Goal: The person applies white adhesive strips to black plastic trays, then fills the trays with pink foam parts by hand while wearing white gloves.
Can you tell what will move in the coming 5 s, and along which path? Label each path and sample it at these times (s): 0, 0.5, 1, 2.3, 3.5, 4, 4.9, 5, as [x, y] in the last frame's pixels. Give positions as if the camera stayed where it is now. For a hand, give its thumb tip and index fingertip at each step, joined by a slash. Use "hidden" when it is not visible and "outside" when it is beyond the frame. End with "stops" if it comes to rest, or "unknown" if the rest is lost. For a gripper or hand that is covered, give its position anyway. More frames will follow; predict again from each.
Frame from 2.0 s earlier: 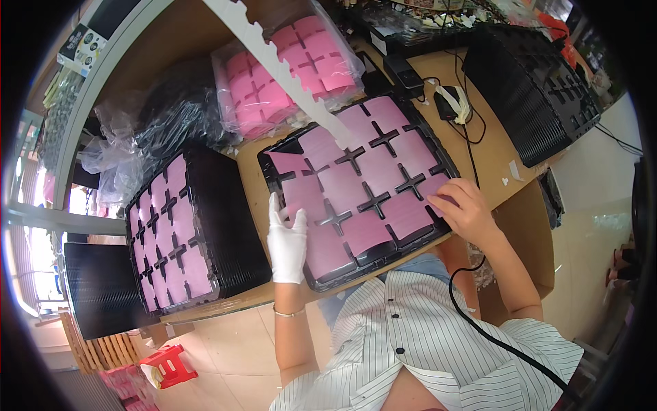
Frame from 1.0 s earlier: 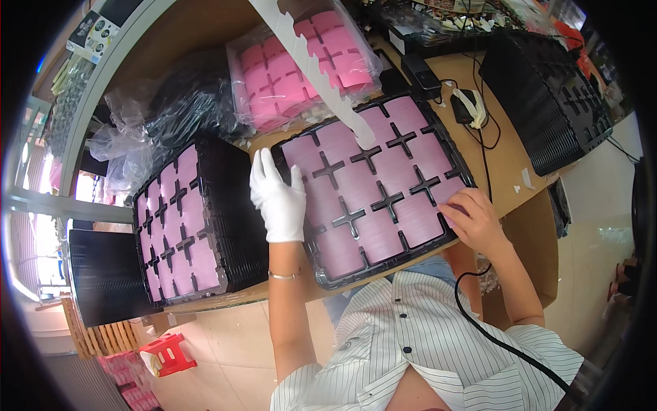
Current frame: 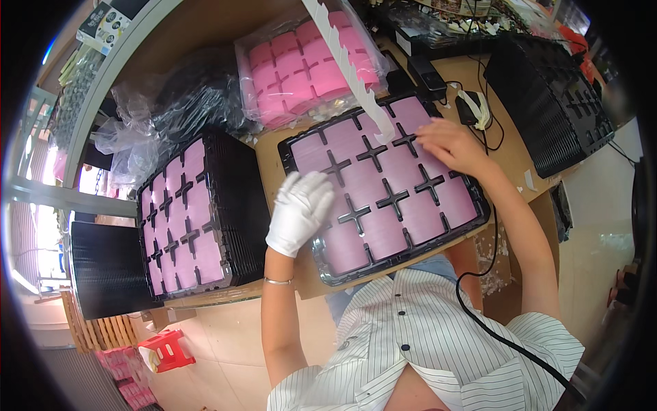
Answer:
black plastic tray: [382, 182] [382, 182] [382, 182] [320, 188] [189, 213] [180, 218] stops
pink foam sheet: [382, 180] [382, 180] [382, 180] [317, 185] [185, 212] [177, 218] stops
long notched white adhesive strip: [346, 67] [346, 67] [346, 67] [346, 67] [346, 67] [319, 55] [236, 138] [241, 138]
left hand: [329, 195]/[324, 188] [343, 254]/[325, 207] [347, 137]/[305, 105] [241, 254]/[207, 225] [148, 257]/[144, 250] [320, 149]/[276, 123] [312, 224]/[316, 214] [311, 225]/[316, 214]
right hand: [427, 147]/[422, 138] [459, 206]/[447, 166] [391, 123]/[373, 100] [521, 148]/[497, 133] [522, 140]/[488, 129] [355, 139]/[355, 129] [327, 243]/[340, 239] [324, 245]/[339, 237]

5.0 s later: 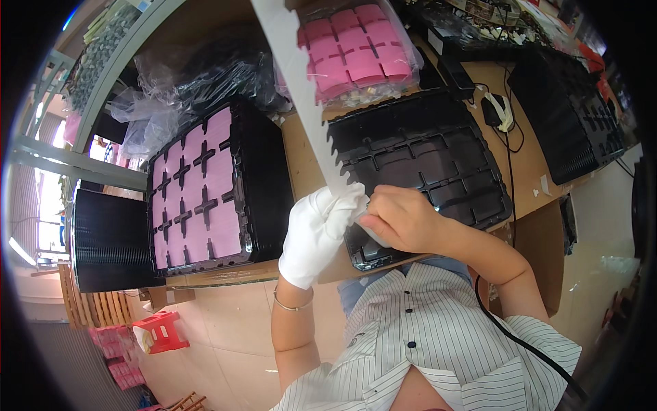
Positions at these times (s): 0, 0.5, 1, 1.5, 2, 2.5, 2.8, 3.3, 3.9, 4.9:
long notched white adhesive strip: [302, 95] [217, 101] [231, 91] [256, 69] [237, 74] [257, 68] [292, 76] [303, 90] [286, 85] [329, 77]
small white adhesive piece: hidden hidden [409, 113] [444, 113] stops
small white adhesive piece: hidden hidden hidden hidden hidden hidden hidden hidden [384, 218] [381, 239]
left hand: [351, 199]/[355, 189] [288, 183]/[299, 181] [298, 180]/[305, 202] [330, 159]/[336, 173] [323, 174]/[331, 181] [336, 166]/[344, 184] [340, 168]/[345, 165] [339, 168]/[343, 154] [323, 138]/[328, 125] [362, 138]/[366, 125]
right hand: [361, 221]/[377, 215] [348, 139]/[361, 140] [406, 114]/[417, 109] [382, 123]/[392, 147] [441, 113]/[440, 103] [446, 105]/[447, 97] [354, 187]/[359, 188] [353, 207]/[368, 194] [387, 206]/[397, 202] [398, 186]/[404, 187]

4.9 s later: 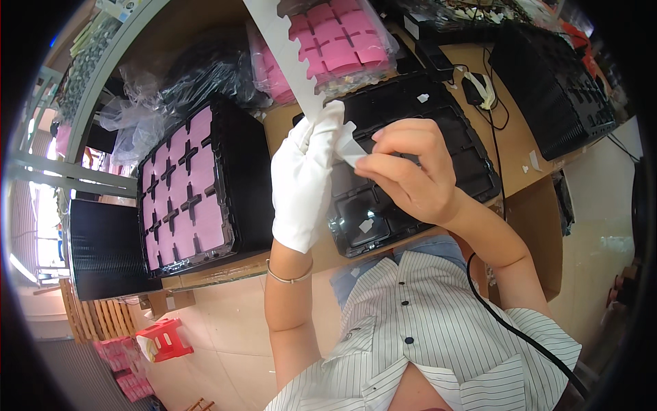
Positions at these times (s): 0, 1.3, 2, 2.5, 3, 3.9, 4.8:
long notched white adhesive strip: [291, 64] [299, 38] [293, 37] stops
small white adhesive piece: hidden hidden [463, 173] [491, 130] hidden hidden hidden
white backing paper scrap: hidden [463, 151] [536, 191] [485, 186] hidden hidden hidden
left hand: [327, 118]/[333, 107] [353, 108]/[361, 104] [347, 149]/[360, 170] [320, 193]/[326, 204] [308, 219]/[313, 216] [327, 206]/[331, 205] [328, 207]/[332, 207]
right hand: [367, 162]/[371, 161] [404, 205]/[404, 193] [480, 191]/[468, 174] [504, 138]/[500, 135] [548, 188]/[551, 185] [381, 237]/[380, 221] [380, 224]/[384, 218]

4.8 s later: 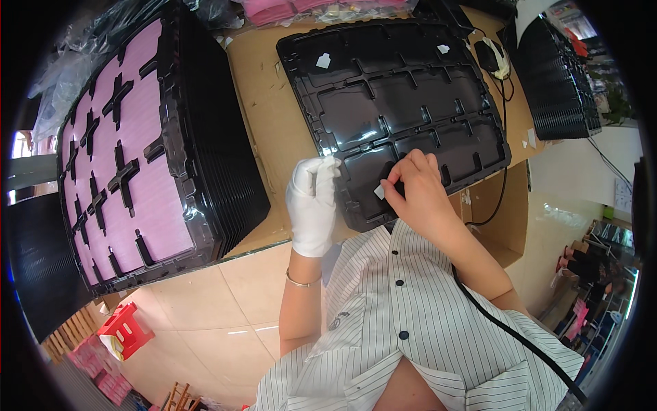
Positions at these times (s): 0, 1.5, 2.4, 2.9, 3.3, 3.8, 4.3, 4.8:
left hand: [328, 164]/[332, 163] [338, 171]/[337, 165] [340, 172]/[339, 166] [342, 171]/[340, 167] [349, 169]/[342, 165] [337, 177]/[334, 172] [330, 177]/[330, 173] [331, 177]/[329, 174]
right hand: [388, 186]/[394, 180] [329, 67]/[326, 53] [322, 71]/[330, 60] [329, 61]/[336, 57] [320, 71]/[323, 70] [452, 38]/[446, 39] [436, 55]/[441, 53] [438, 53]/[444, 52]

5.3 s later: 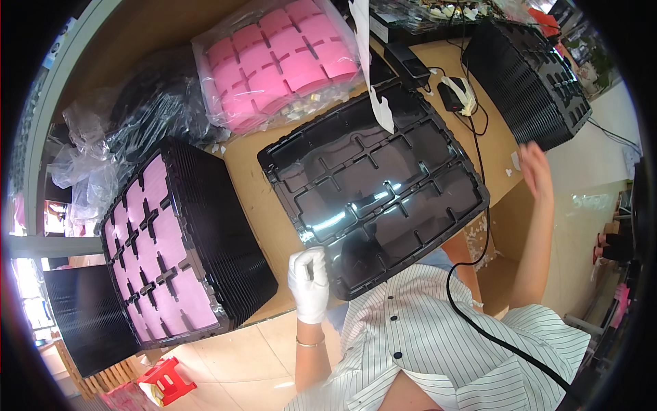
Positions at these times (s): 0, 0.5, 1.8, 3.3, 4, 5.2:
pink foam sheet: hidden hidden [278, 52] [378, 155] [378, 179] [378, 177]
left hand: [321, 255]/[317, 253] [388, 265]/[380, 240] [388, 261]/[381, 235] [342, 173]/[345, 178] [340, 251]/[342, 261] [326, 207]/[321, 192]
right hand: [520, 152]/[524, 154] [449, 115]/[448, 109] [320, 78]/[319, 73] [466, 185]/[466, 169] [462, 190]/[454, 178] [424, 142]/[415, 133]

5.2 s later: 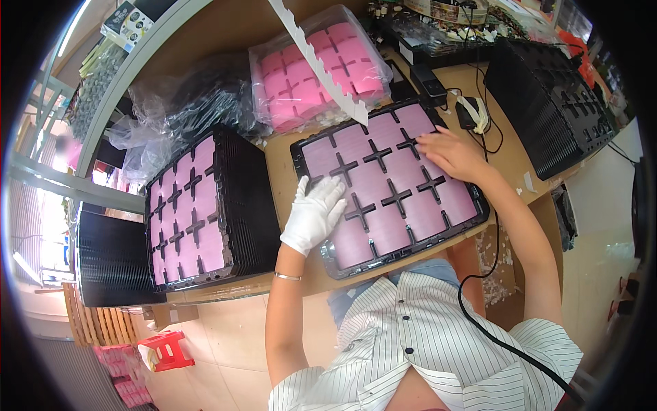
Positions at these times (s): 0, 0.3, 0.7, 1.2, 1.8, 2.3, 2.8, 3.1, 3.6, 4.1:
black plastic tray: [388, 185] [388, 185] [388, 185] [371, 188] [186, 212] [191, 212] [184, 210] stops
pink foam sheet: [387, 182] [387, 182] [387, 182] [369, 185] [182, 213] [187, 213] [179, 210] stops
long notched white adhesive strip: [315, 64] [315, 64] [315, 64] [315, 64] [315, 64] [315, 64] [304, 37] [286, 42] [248, 64] [216, 75]
left hand: [339, 200]/[338, 188] [353, 232]/[339, 207] [340, 232]/[305, 198] [308, 241]/[282, 217] [141, 260]/[140, 255] [151, 262]/[148, 259] [159, 219]/[146, 207] [337, 124]/[320, 116] [319, 148]/[323, 152] [263, 133]/[279, 140]
right hand: [432, 154]/[427, 146] [449, 195]/[443, 165] [468, 173]/[462, 138] [510, 151]/[480, 138] [501, 163]/[488, 147] [496, 130]/[467, 114] [379, 112]/[365, 97] [352, 167]/[351, 156] [341, 195]/[353, 187] [341, 183]/[352, 173]

